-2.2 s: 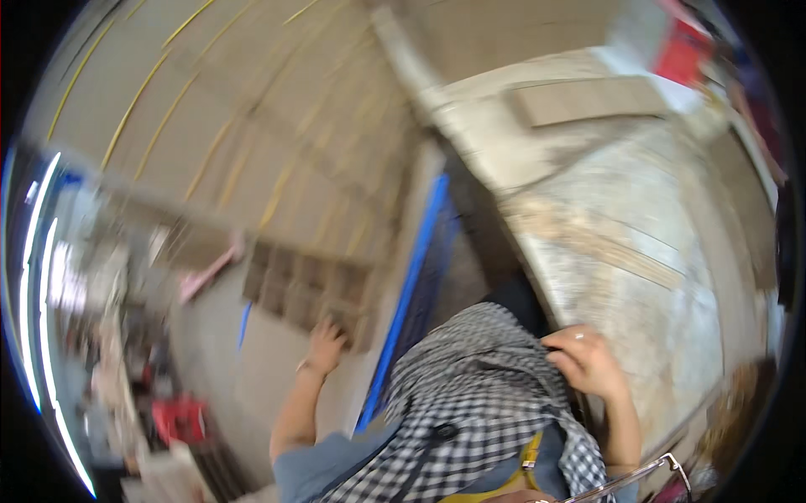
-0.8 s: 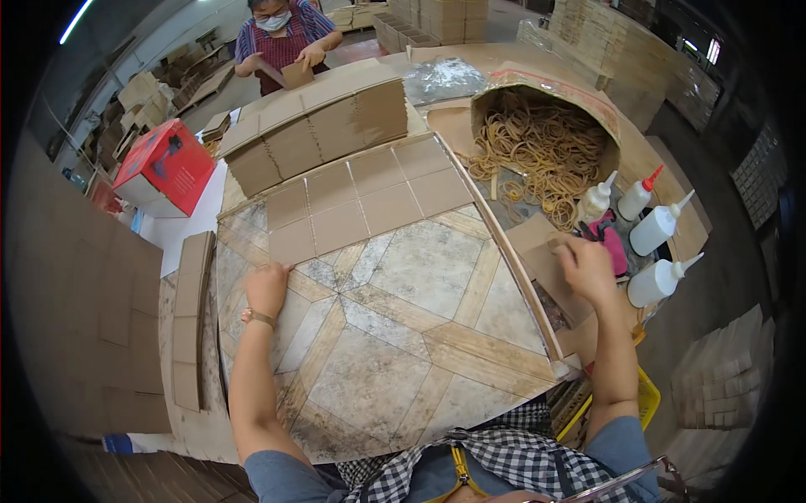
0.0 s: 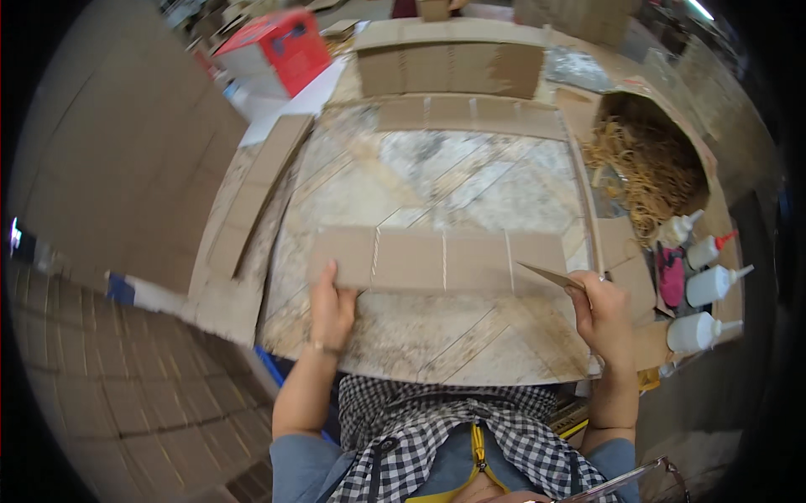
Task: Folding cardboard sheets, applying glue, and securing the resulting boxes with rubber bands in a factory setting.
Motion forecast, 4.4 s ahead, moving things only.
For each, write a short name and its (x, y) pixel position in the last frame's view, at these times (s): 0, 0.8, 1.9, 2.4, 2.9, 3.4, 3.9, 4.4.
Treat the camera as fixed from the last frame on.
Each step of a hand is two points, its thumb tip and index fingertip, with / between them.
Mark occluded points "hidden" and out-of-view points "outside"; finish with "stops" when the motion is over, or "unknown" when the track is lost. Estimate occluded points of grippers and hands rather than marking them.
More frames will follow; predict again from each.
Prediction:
creased cardboard strip (box walls): (438, 260) (412, 371) (454, 364) (531, 340) (491, 323) (497, 320) stops
square cardboard base panel: (550, 275) (389, 348) (398, 341) (475, 308) (494, 289) hidden hidden hidden
yellow rubber band: hidden hidden hidden hidden hidden hidden (612, 183) (606, 164)
left hand: (332, 261)/(338, 250) (341, 378)/(349, 366) (379, 397)/(367, 340) (444, 351)/(444, 292) (471, 338)/(458, 267) (452, 349)/(457, 307) (452, 354)/(453, 306) (440, 304)/(441, 263)
right hand: (570, 292)/(568, 281) (413, 363)/(407, 356) (524, 376)/(520, 368) (536, 371)/(539, 361) (496, 374)/(522, 313) (635, 214)/(632, 214) (617, 187)/(615, 181) (621, 164)/(619, 160)

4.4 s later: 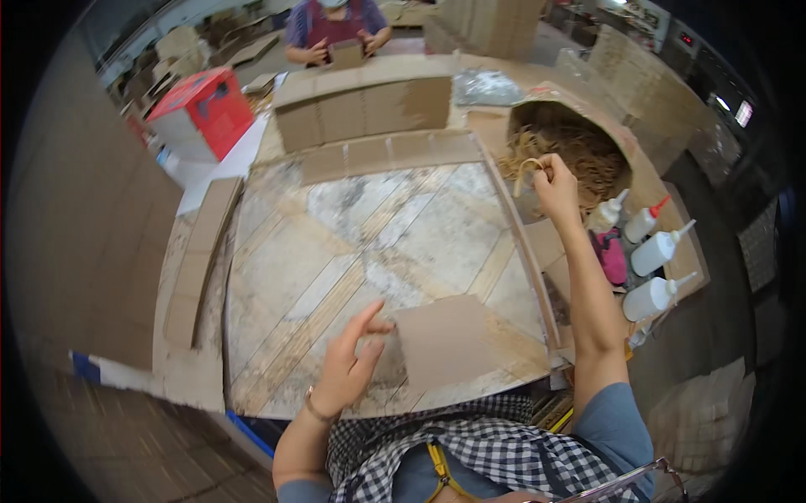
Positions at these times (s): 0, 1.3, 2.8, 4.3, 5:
creased cardboard strip (box walls): (443, 341) (425, 348) (429, 311) (283, 431) outside
square cardboard base panel: hidden (423, 343) hidden (304, 418) hidden
yellow rubber band: (523, 174) (424, 341) hidden hidden hidden
left hand: (384, 339)/(377, 301) (377, 344)/(376, 302) (413, 288)/(413, 240) (357, 427)/(346, 417) outside
right hand: (537, 170)/(535, 167) (467, 317)/(452, 284) (501, 226)/(500, 220) (364, 419)/(345, 392) (348, 440)/(329, 434)

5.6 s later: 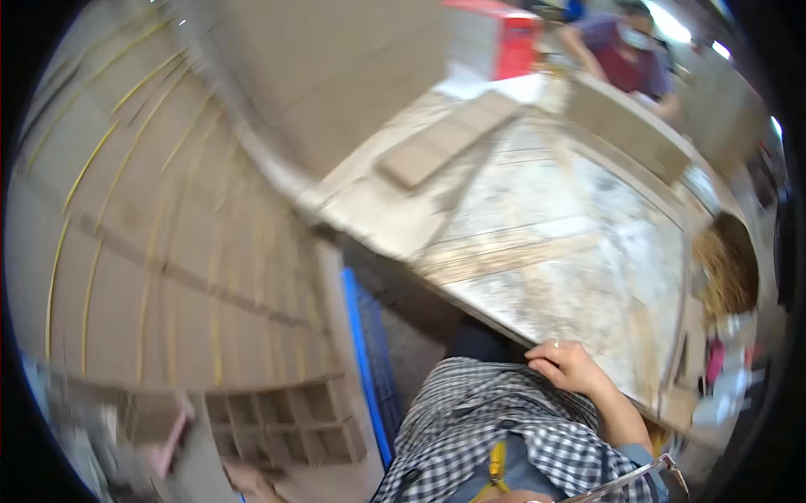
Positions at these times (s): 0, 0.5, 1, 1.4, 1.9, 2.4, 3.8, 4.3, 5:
creased cardboard strip (box walls): (623, 174) (623, 174) (628, 183) (631, 178) (604, 221) (543, 327) (583, 322) (622, 325) (620, 360)
square cardboard base panel: hidden (688, 352) (691, 358) (654, 330) (683, 302) (559, 291) (534, 282) (577, 278) (607, 309)
left hand: (241, 458)/(233, 458) (503, 229)/(504, 216) (586, 168)/(582, 153) (595, 150)/(584, 153) (546, 177)/(548, 176) (465, 322)/(471, 321) (535, 335)/(521, 284) (537, 302)/(567, 259) (569, 323)/(604, 287)
right hand: (536, 366)/(533, 356) (680, 355)/(701, 350) (686, 361)/(699, 357) (663, 346)/(664, 338) (689, 323)/(694, 309) (579, 308)/(577, 295) (554, 290)/(548, 274) (678, 362)/(684, 357) (623, 420)/(615, 418)

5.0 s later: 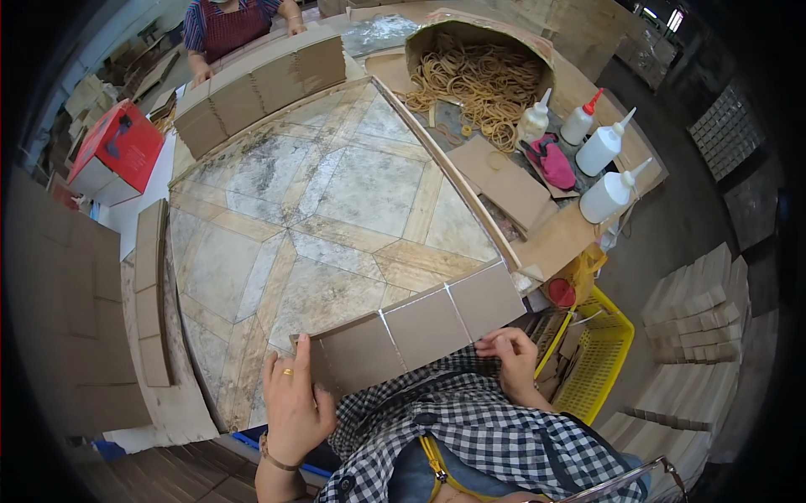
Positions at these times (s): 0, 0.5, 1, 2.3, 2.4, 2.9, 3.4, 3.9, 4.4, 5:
creased cardboard strip (box walls): (416, 331) (419, 334) (421, 285) (380, 312) (380, 313) (380, 316) (380, 316) (380, 316) (371, 304) (371, 309)
square cardboard base panel: (340, 327) (332, 337) (348, 294) hidden hidden hidden hidden hidden (349, 288) (369, 305)
yellow rubber band: hidden hidden hidden hidden (500, 129) (471, 117) (315, 301) (375, 273) (376, 301) hidden
left hand: (318, 388)/(303, 335) (320, 391)/(304, 337) (356, 340)/(332, 289) (335, 344)/(336, 321) (335, 341)/(336, 319) (330, 336)/(312, 299) (320, 315)/(321, 323) (319, 306)/(329, 317) (337, 328)/(272, 275) (328, 319)/(322, 284)
right hand: (499, 339)/(492, 339) (501, 325)/(506, 315) (459, 308)/(482, 265) (503, 124)/(504, 125) (507, 119)/(508, 119) (482, 112)/(483, 108) (328, 285)/(324, 277) (432, 223)/(434, 211) (422, 265)/(389, 223) (413, 270)/(397, 244)

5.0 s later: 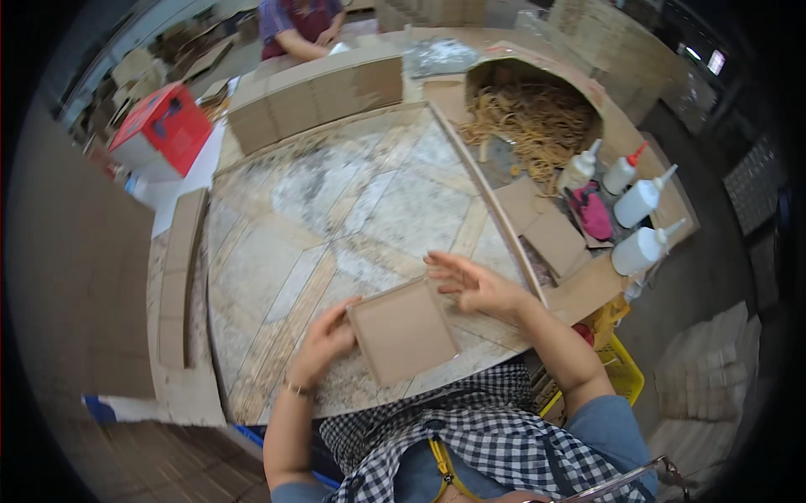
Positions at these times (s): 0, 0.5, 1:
left hand: (358, 335)/(356, 300) (358, 343)/(359, 330) (323, 351)/(307, 320)
right hand: (449, 302)/(436, 274) (432, 272)/(433, 292) (499, 163)/(503, 158)

